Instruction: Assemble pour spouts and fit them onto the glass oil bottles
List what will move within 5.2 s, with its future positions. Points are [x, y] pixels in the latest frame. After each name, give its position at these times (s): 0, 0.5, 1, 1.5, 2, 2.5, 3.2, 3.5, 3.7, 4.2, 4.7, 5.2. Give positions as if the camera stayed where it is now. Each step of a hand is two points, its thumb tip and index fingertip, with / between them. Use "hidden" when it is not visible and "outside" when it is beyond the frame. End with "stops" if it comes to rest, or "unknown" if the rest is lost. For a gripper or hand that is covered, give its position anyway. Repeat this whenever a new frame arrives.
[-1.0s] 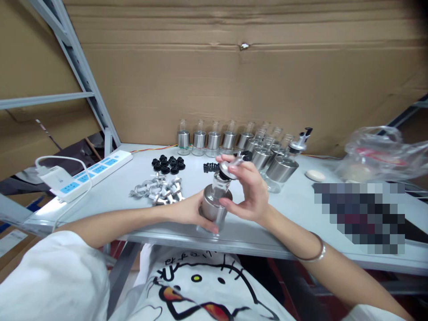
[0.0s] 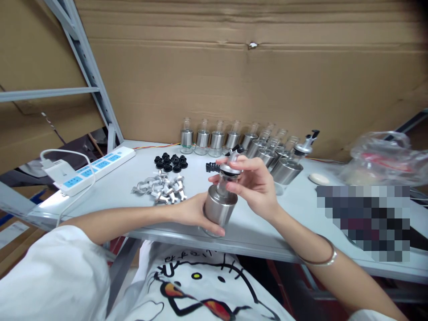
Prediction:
glass oil bottle with steel sleeve: [220, 207] [220, 206] [219, 203] [220, 206] [221, 188] [170, 133] [172, 137] stops
assembled pour spout: [231, 167] [228, 162] [226, 160] [229, 164] [229, 140] [168, 109] [171, 115] stops
left hand: [227, 237]/[230, 206] [228, 233]/[225, 213] [229, 228]/[223, 215] [227, 232]/[223, 213] [226, 197]/[224, 176] [175, 140]/[167, 130] [168, 144]/[169, 134] [165, 150]/[167, 149] [172, 156]/[173, 158] [179, 170]/[182, 175] [178, 174]/[184, 177] [180, 168]/[181, 171]
right hand: [229, 187]/[235, 169] [225, 184]/[229, 163] [226, 178]/[229, 161] [230, 174]/[236, 168] [247, 159]/[248, 147] [244, 156]/[242, 152] [236, 162]/[234, 160] [232, 171]/[225, 172] [229, 173]/[223, 175] [227, 176]/[220, 178] stops

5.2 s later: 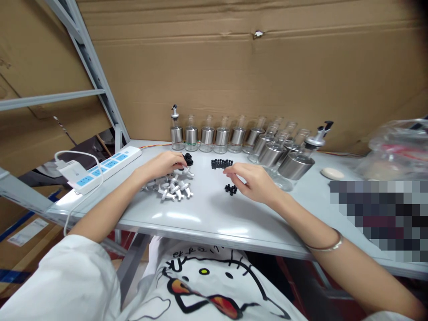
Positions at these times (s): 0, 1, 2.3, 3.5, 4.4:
silver spout body: [181, 172] [216, 176] [218, 191] [220, 194] [218, 194]
left hand: [185, 165]/[186, 169] [213, 185]/[213, 180] [220, 204]/[223, 194] [220, 209]/[225, 198] [219, 208]/[223, 199]
right hand: [233, 173]/[224, 177] [226, 172]/[221, 172] [237, 178]/[235, 183] [225, 190]/[231, 186] [216, 180]/[231, 189]

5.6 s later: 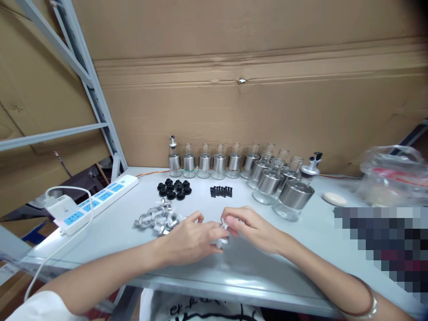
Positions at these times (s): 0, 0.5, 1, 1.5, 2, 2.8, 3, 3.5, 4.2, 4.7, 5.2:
silver spout body: [223, 232] [224, 210] [222, 214] [229, 207] [221, 224] [222, 214] [223, 220] [221, 222] [221, 223] [219, 225] [218, 226]
black ribbed stopper: hidden [171, 191] [174, 189] [208, 217] [212, 227] [212, 215] [213, 220] [212, 222] [212, 224] stops
left hand: [224, 249]/[226, 238] [177, 182]/[178, 182] [177, 182]/[176, 185] [201, 221]/[199, 221] [203, 233]/[196, 233] [207, 220]/[212, 210] [210, 225]/[211, 220] [213, 230]/[209, 223] [214, 231]/[213, 228] [213, 232]/[210, 226] [213, 233]/[214, 231]
right hand: [222, 217]/[233, 233] [229, 202]/[229, 213] [228, 205]/[228, 214] [233, 201]/[232, 205] [225, 217]/[223, 221] [227, 214]/[224, 213] [224, 216]/[222, 220] [221, 225]/[224, 225] [221, 223]/[225, 227] [221, 228]/[226, 231] [218, 226]/[228, 230]

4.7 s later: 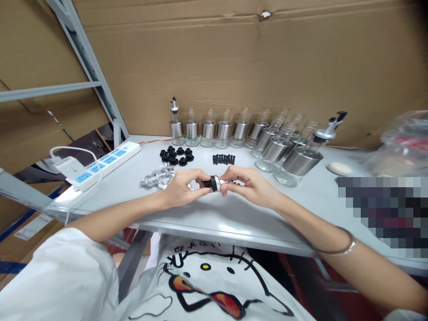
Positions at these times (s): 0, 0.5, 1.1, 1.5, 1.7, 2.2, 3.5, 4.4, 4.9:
silver spout body: [219, 184] [218, 185] [216, 185] [220, 173] [220, 172] [217, 174] [215, 181] [216, 184] [216, 187]
black ribbed stopper: [211, 184] [212, 185] [208, 185] [213, 173] [216, 175] [216, 179] [214, 187] [216, 191] [216, 193]
left hand: [214, 190]/[211, 185] [213, 190]/[214, 189] [212, 190]/[211, 191] [211, 182]/[215, 172] [212, 181]/[215, 174] [213, 183]/[222, 176] [210, 195]/[213, 180] [211, 198]/[217, 178] [210, 200]/[218, 182]
right hand: [221, 186]/[226, 189] [219, 184]/[227, 188] [216, 189]/[223, 192] [220, 174]/[217, 175] [222, 171]/[220, 167] [217, 183]/[215, 174] [221, 195]/[216, 186] [221, 199]/[219, 190] [222, 202]/[221, 192]

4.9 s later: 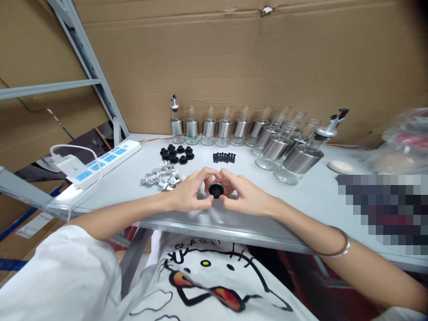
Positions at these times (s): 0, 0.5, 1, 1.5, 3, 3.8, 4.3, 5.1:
silver spout body: [217, 185] [216, 189] [214, 191] [214, 190] [216, 175] [215, 185] [216, 183] [221, 181]
black spout lever: hidden hidden hidden hidden [235, 158] [237, 162] [239, 162] [246, 170]
left hand: [210, 198]/[218, 180] [208, 202]/[213, 191] [207, 204]/[211, 195] [206, 202]/[212, 190] [216, 188]/[219, 177] [210, 197]/[218, 191] [208, 193]/[216, 186] [218, 196]/[225, 188]
right hand: [222, 200]/[221, 190] [223, 204]/[219, 195] [222, 205]/[221, 196] [220, 202]/[219, 195] [223, 184]/[227, 185] [242, 169]/[237, 166] [242, 169]/[238, 166] [249, 174]/[253, 176]

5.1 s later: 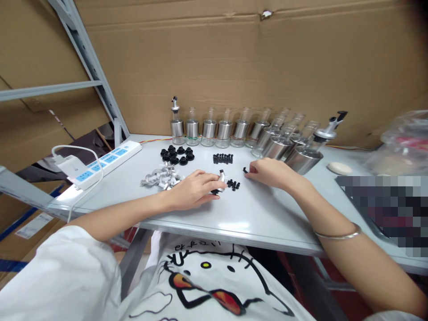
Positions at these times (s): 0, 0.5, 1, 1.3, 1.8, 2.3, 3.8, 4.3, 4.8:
black spout lever: [246, 171] [243, 172] [240, 167] [226, 165] [222, 169] stops
left hand: [218, 197]/[225, 189] [216, 193]/[223, 187] [214, 191]/[219, 190] [219, 195]/[221, 189] [220, 198]/[217, 185] [219, 195]/[218, 158] [218, 194]/[222, 184] stops
right hand: [248, 175]/[253, 177] [248, 166]/[249, 169] [249, 168]/[248, 171] [234, 168]/[236, 171] [229, 176]/[233, 179] [225, 177]/[228, 177] [231, 178]/[220, 165] [230, 177]/[215, 166] [228, 179]/[214, 166]

